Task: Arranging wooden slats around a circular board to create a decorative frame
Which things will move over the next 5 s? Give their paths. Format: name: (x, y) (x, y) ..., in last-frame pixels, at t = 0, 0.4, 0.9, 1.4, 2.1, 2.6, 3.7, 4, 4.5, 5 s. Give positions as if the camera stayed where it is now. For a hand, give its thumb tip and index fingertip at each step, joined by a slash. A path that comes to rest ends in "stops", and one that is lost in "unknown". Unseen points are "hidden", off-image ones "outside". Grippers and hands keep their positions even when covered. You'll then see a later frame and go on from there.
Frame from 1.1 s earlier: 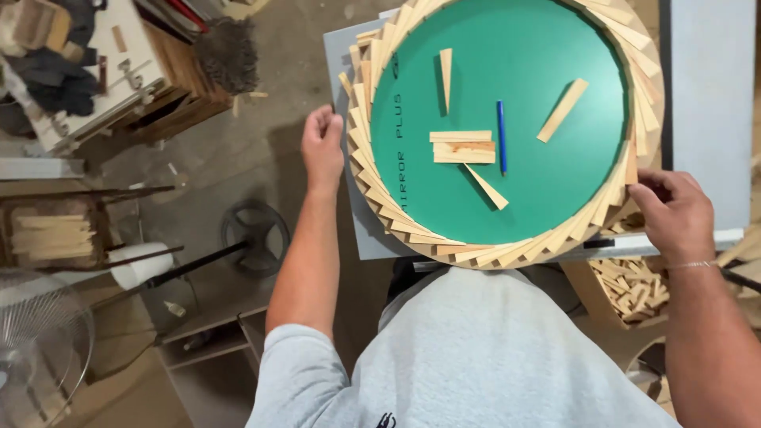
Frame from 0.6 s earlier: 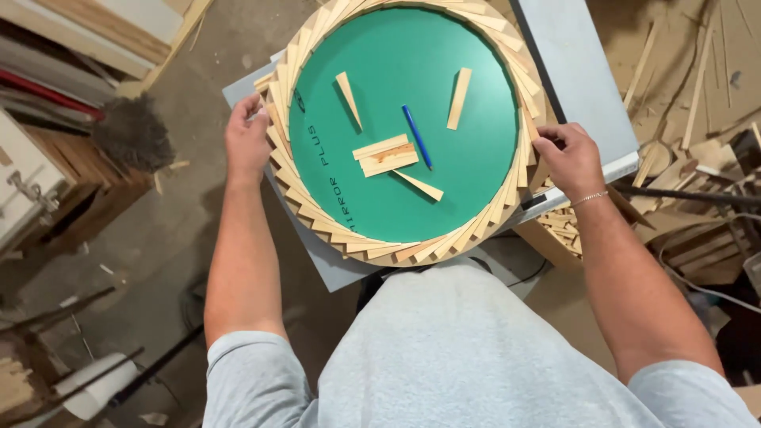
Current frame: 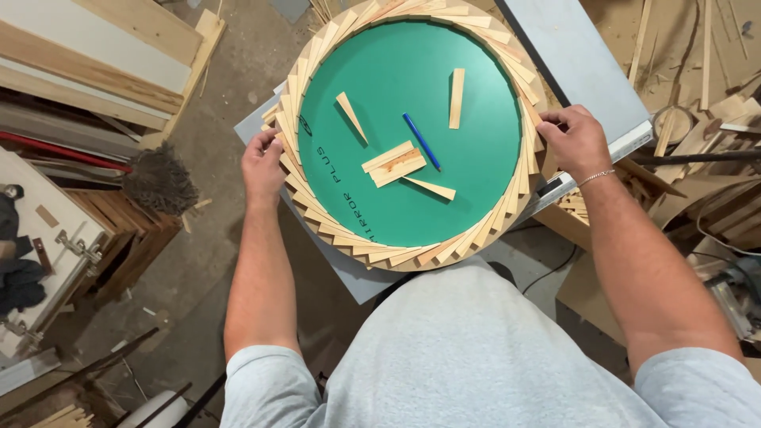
pale tapered wooden slat: hidden hidden hidden (510, 61) (521, 46) (525, 35) outside (448, 34) (383, 147) (378, 150)
left hand: (277, 140)/(275, 129) (281, 142)/(275, 129) (279, 145)/(266, 128) (252, 180)/(240, 172) (249, 206)/(240, 199) (312, 160)/(305, 149) (490, 11)/(488, 15) (385, 75)/(386, 77) (364, 140)/(351, 146) (381, 151)/(379, 151)
right hand: (540, 124)/(542, 118) (542, 125)/(542, 118) (553, 123)/(550, 116) (538, 67)/(526, 58) (536, 64)/(527, 63) (518, 52)/(521, 44) (556, 26)/(549, 23) (526, 65)/(522, 62) (426, 147)/(423, 144) (451, 170)/(448, 166)

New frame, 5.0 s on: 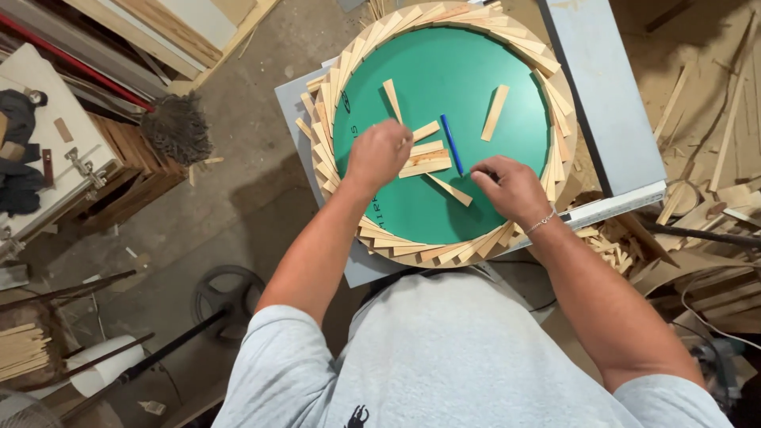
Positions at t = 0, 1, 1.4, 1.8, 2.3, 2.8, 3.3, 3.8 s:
pale tapered wooden slat: (419, 133) (425, 113) stops
pale tapered wooden slat: (424, 149) (434, 121) (465, 155) (564, 82) (556, 82) (553, 79) (553, 72) (543, 60)
wooden slat with reddish grain: (424, 158) (440, 150) (449, 150) (459, 150) stops
left hand: (411, 143)/(409, 143) (433, 130)/(424, 128) (462, 153)/(464, 157) (465, 143)/(450, 117) (466, 145)/(450, 122) stops
right hand: (474, 176)/(472, 172) (464, 150)/(464, 131) (487, 161)/(483, 145) (583, 97)/(592, 88) (576, 99)/(580, 92) (576, 81)/(570, 77) (579, 79)/(567, 79) (565, 62)/(555, 61)

